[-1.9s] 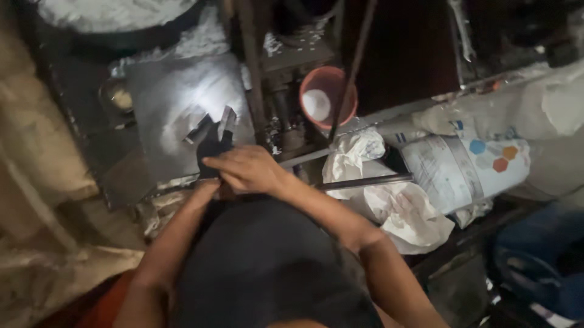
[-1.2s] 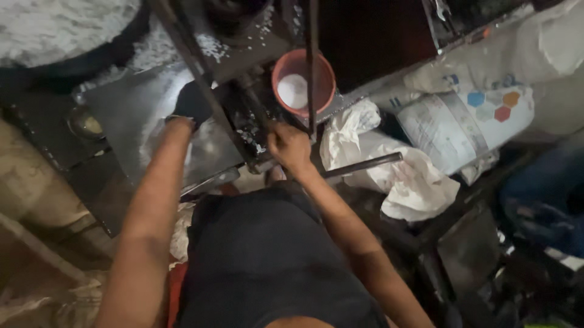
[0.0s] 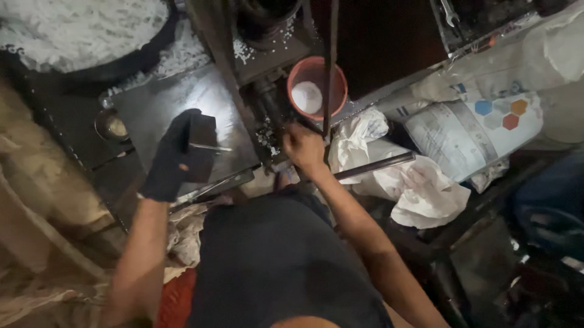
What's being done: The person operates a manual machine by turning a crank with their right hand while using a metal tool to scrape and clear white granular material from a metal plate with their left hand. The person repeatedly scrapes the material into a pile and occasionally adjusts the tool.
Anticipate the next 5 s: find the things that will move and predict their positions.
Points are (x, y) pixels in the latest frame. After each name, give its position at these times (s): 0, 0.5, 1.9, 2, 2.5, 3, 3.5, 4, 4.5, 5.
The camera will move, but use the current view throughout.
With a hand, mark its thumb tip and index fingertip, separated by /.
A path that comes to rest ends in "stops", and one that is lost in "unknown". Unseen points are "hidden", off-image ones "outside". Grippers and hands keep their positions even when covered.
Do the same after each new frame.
metal mold half with pins: (197, 149) (219, 140) (168, 143) (167, 144) (178, 149) (166, 148) (169, 152) (184, 151) (177, 141) (166, 155)
metal mold block with holes: (206, 146) (226, 139) (189, 148) (189, 149) (198, 148) (191, 149) (182, 142) (194, 153) (186, 137) (178, 152)
white molded plastic piece: hidden hidden (211, 157) (219, 156) (156, 58) hidden hidden hidden hidden hidden
left hand: (208, 155)/(198, 115) (228, 150)/(219, 125) (170, 133)/(161, 126) (167, 138)/(167, 133) (191, 174)/(160, 151) (187, 175)/(146, 152) (180, 158)/(167, 152) (223, 173)/(220, 168) (193, 142)/(164, 122) (195, 171)/(131, 146)
right hand: (286, 133)/(285, 125) (288, 135)/(288, 129) (224, 160)/(224, 163) (230, 159)/(229, 160) (168, 66)/(169, 69) (144, 44)/(160, 56) (168, 133)/(159, 128) (245, 156)/(245, 149) (285, 124)/(288, 122) (283, 121)/(287, 118)

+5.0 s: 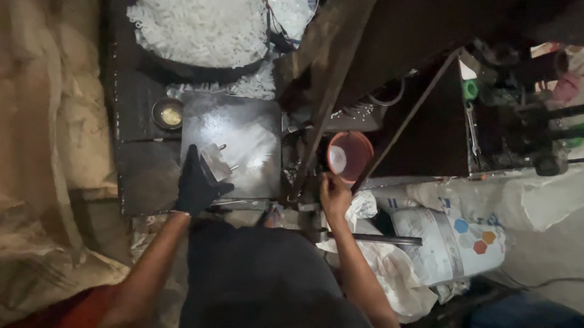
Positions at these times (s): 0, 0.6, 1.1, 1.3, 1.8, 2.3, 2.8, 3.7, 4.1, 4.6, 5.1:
metal mold half with pins: (214, 163) (247, 154) (251, 151) (252, 150) (257, 147) (161, 227) (154, 256) (202, 195) (235, 191) (226, 197) (227, 199)
metal mold block with holes: (221, 164) (253, 155) (262, 156) (265, 157) (264, 156) (255, 155) stops
left hand: (232, 187)/(191, 144) (245, 162)/(249, 141) (251, 164)/(260, 141) (259, 161)/(271, 131) (267, 168)/(255, 129) (128, 221)/(161, 207) (131, 259)/(153, 241) (188, 177)/(199, 175) (222, 174)/(234, 173) (215, 181)/(225, 179) (220, 187)/(224, 174)
right hand: (325, 174)/(328, 174) (323, 174)/(325, 173) (323, 176)/(327, 173) (323, 176)/(327, 174) (328, 177)/(328, 176) (200, 179)/(199, 168) (162, 150)/(157, 115) (234, 199)/(220, 180) (267, 190)/(243, 171) (261, 194)/(233, 181) (252, 191)/(233, 177)

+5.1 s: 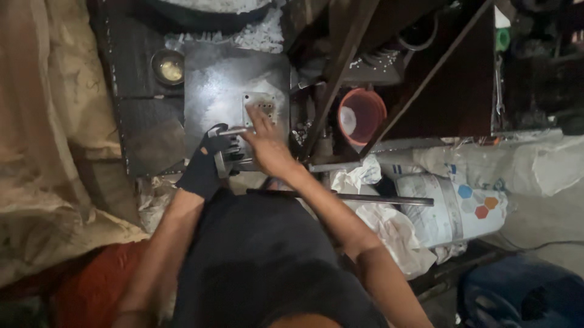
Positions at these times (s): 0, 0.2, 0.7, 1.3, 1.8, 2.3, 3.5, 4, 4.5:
metal mold half with pins: (228, 153) (230, 148) (217, 113) (215, 115) (227, 109) (224, 113) (230, 116) stops
metal mold block with holes: (260, 108) (260, 108) (256, 107) (256, 112) (241, 112) (234, 120) (243, 111) stops
left hand: (220, 140)/(225, 127) (224, 138)/(224, 118) (223, 134)/(215, 86) (216, 136)/(211, 87) (223, 127)/(224, 72) (237, 120)/(224, 115) (253, 128)/(261, 119) (296, 103)/(291, 89) (299, 106)/(291, 97)
right hand: (254, 146)/(234, 130) (253, 163)/(239, 152) (272, 119)/(267, 86) (275, 122)/(263, 91) (235, 132)/(248, 75) (244, 101)/(215, 81) (259, 165)/(253, 148) (349, 141)/(351, 154) (347, 141)/(346, 148)

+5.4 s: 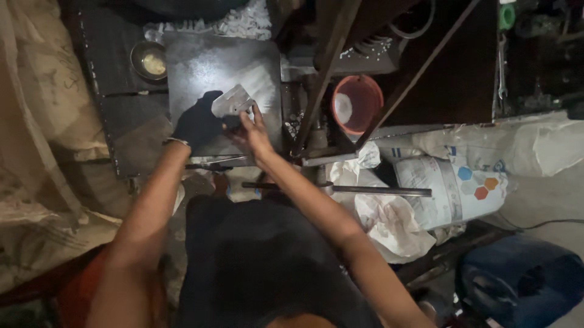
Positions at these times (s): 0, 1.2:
metal mold half with pins: (230, 120) (286, 79)
metal mold block with holes: (235, 111) (296, 73)
thin metal mold cover plate: (232, 100) (298, 57)
left hand: (233, 122)/(221, 93) (299, 74)/(287, 63)
right hand: (242, 116)/(254, 106) (339, 120)/(339, 131)

